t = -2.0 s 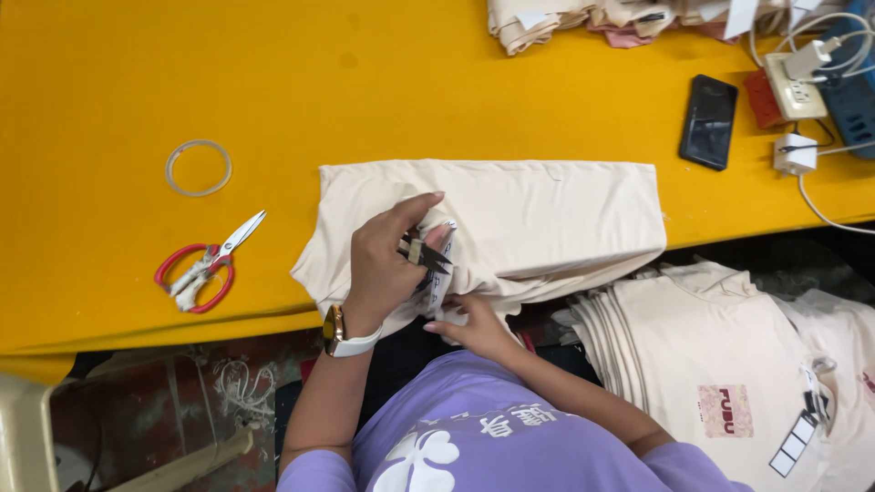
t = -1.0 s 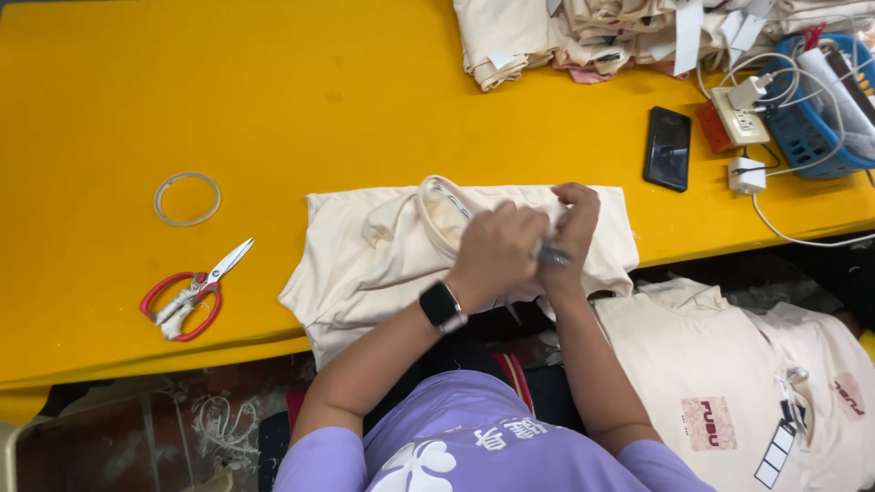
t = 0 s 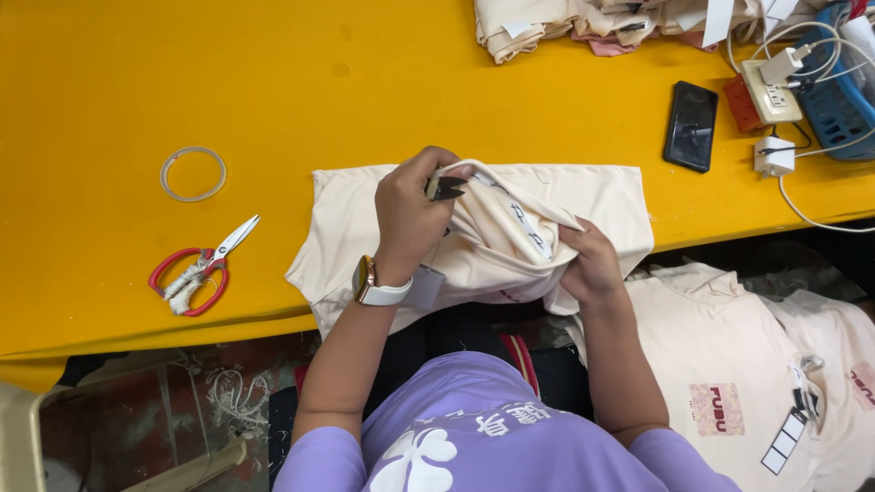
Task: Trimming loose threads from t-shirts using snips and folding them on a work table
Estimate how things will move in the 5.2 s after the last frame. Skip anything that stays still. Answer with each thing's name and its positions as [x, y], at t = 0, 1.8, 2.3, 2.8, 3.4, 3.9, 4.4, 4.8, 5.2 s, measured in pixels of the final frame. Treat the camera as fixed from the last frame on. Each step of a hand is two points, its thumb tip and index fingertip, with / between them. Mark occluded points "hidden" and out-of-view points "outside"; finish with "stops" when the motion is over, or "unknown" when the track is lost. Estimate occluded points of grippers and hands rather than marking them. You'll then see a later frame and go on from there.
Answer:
cream FUBU t-shirt: [476, 243] hidden hidden [369, 218] [442, 205] [436, 206] [452, 205] [476, 181] [469, 190]
black thread snips: [443, 187] hidden hidden hidden [309, 171] [285, 189] [261, 209] [363, 35] [302, 82]

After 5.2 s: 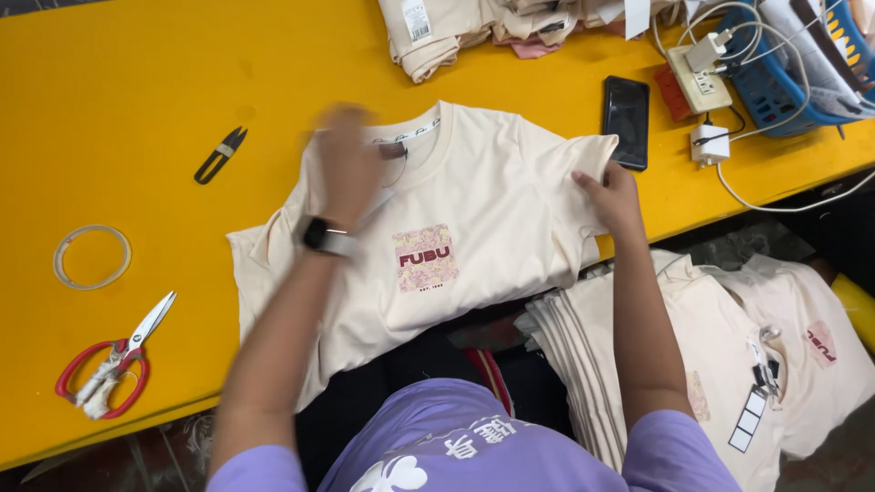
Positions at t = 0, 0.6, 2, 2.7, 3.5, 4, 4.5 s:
cream FUBU t-shirt: [427, 246] [410, 242] [396, 261] [394, 258] [403, 253] [398, 252] [390, 256]
left hand: [389, 152]/[363, 121] [448, 210]/[448, 183] [442, 318]/[441, 312] [370, 284]/[374, 288] [419, 296]/[418, 283] [351, 285]/[359, 247] [356, 296]/[350, 252]
right hand: [578, 171]/[591, 168] [566, 207]/[558, 158] [484, 328]/[483, 321] [485, 299]/[488, 308] [544, 295]/[540, 296] [556, 265]/[544, 250] [558, 263]/[532, 247]

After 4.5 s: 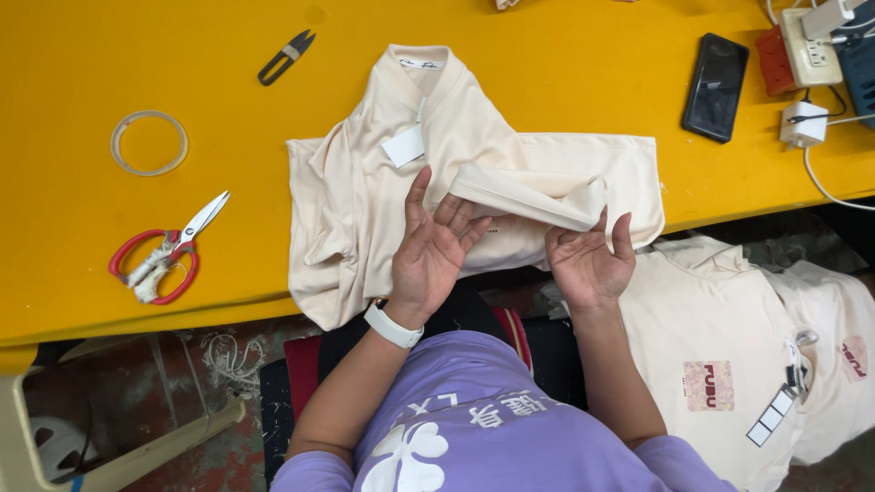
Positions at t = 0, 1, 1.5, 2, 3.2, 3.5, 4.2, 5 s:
cream FUBU t-shirt: [458, 184] [457, 184] [454, 184] [451, 190] [457, 168] [469, 171] [469, 205] [501, 184]
left hand: [427, 215]/[424, 171] [450, 223]/[450, 204] [457, 236]/[457, 220] [423, 249]/[433, 218] [269, 132]/[259, 133] [213, 88]/[206, 86] [416, 155]/[418, 150] [433, 128]/[433, 111]
right hand: [628, 219]/[603, 199] [586, 254]/[522, 210] [572, 253]/[528, 197] [568, 223]/[559, 217] [409, 85]/[423, 12] [345, 180]/[364, 90] [552, 171]/[550, 162] [474, 250]/[473, 244]

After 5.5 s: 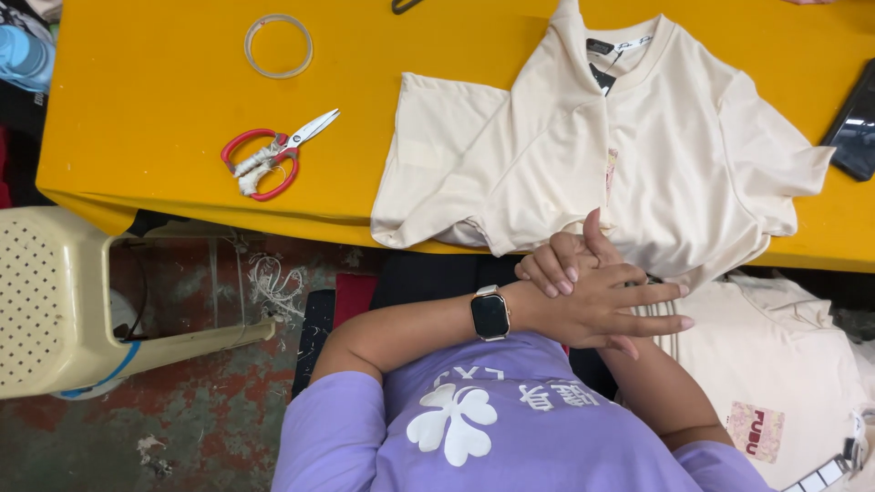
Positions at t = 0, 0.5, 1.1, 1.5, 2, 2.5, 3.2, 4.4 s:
cream FUBU t-shirt: [602, 157] [602, 157] [602, 157] [602, 157] [600, 163] [601, 164] [607, 169] [618, 166]
left hand: [717, 277]/[696, 250] [617, 314]/[637, 323] [648, 261]/[628, 250] [582, 250]/[574, 245] [545, 261]/[533, 230] [478, 228]/[473, 233] [455, 201]/[460, 182] [453, 216]/[477, 179]
right hand: [629, 292]/[671, 294] [566, 261]/[574, 329] [510, 280]/[480, 270] [541, 291]/[511, 301] [574, 242]/[577, 216] [560, 234]/[570, 210] [614, 234]/[580, 218] [660, 210]/[620, 178]

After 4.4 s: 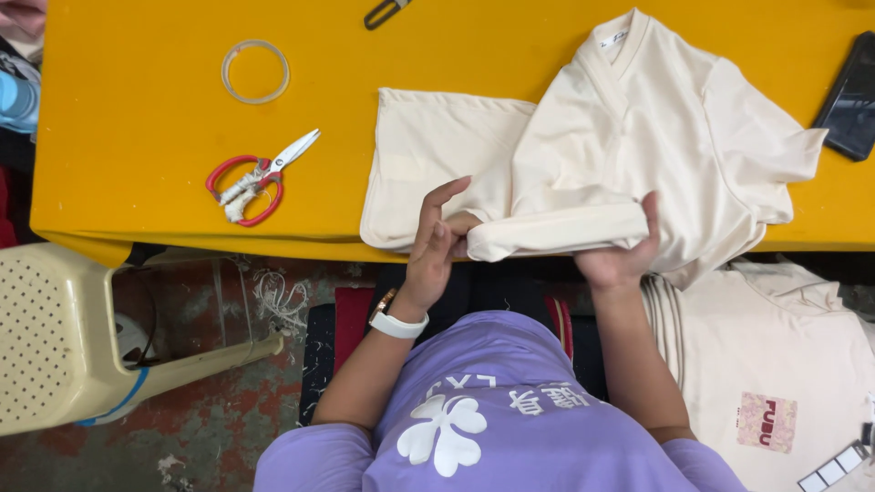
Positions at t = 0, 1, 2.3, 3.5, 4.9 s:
black thread snips: [387, 10] [387, 10] outside [486, 159] [496, 183]
left hand: [437, 224]/[459, 184] [466, 216]/[449, 188] [421, 11]/outside [516, 161]/[509, 155] [511, 194]/[503, 160]
right hand: [651, 201]/[609, 171] [678, 211]/[623, 172] [575, 158]/[611, 111] [524, 186]/[552, 146] [525, 192]/[557, 146]

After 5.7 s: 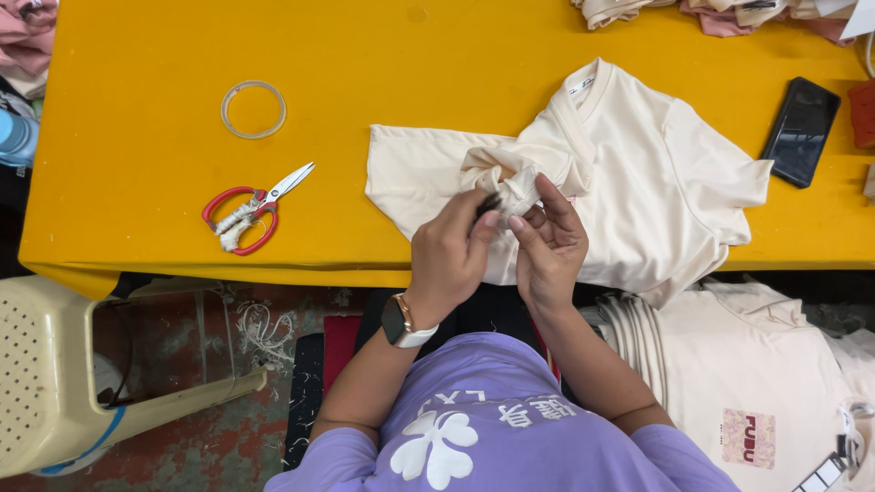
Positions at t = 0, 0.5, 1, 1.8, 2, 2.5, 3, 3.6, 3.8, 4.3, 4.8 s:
black thread snips: [487, 205] [464, 207] [488, 213] [476, 209] [468, 207] [484, 216] [462, 217] [466, 213] [471, 216] [477, 218] [457, 226]
left hand: [495, 214]/[492, 195] [499, 202]/[490, 197] [510, 209]/[502, 204] [500, 205]/[493, 201] [501, 211]/[490, 196] [496, 226]/[486, 202] [488, 213]/[484, 198] [492, 202]/[489, 201] [498, 217]/[493, 209] [495, 211]/[489, 206] [493, 223]/[475, 219]

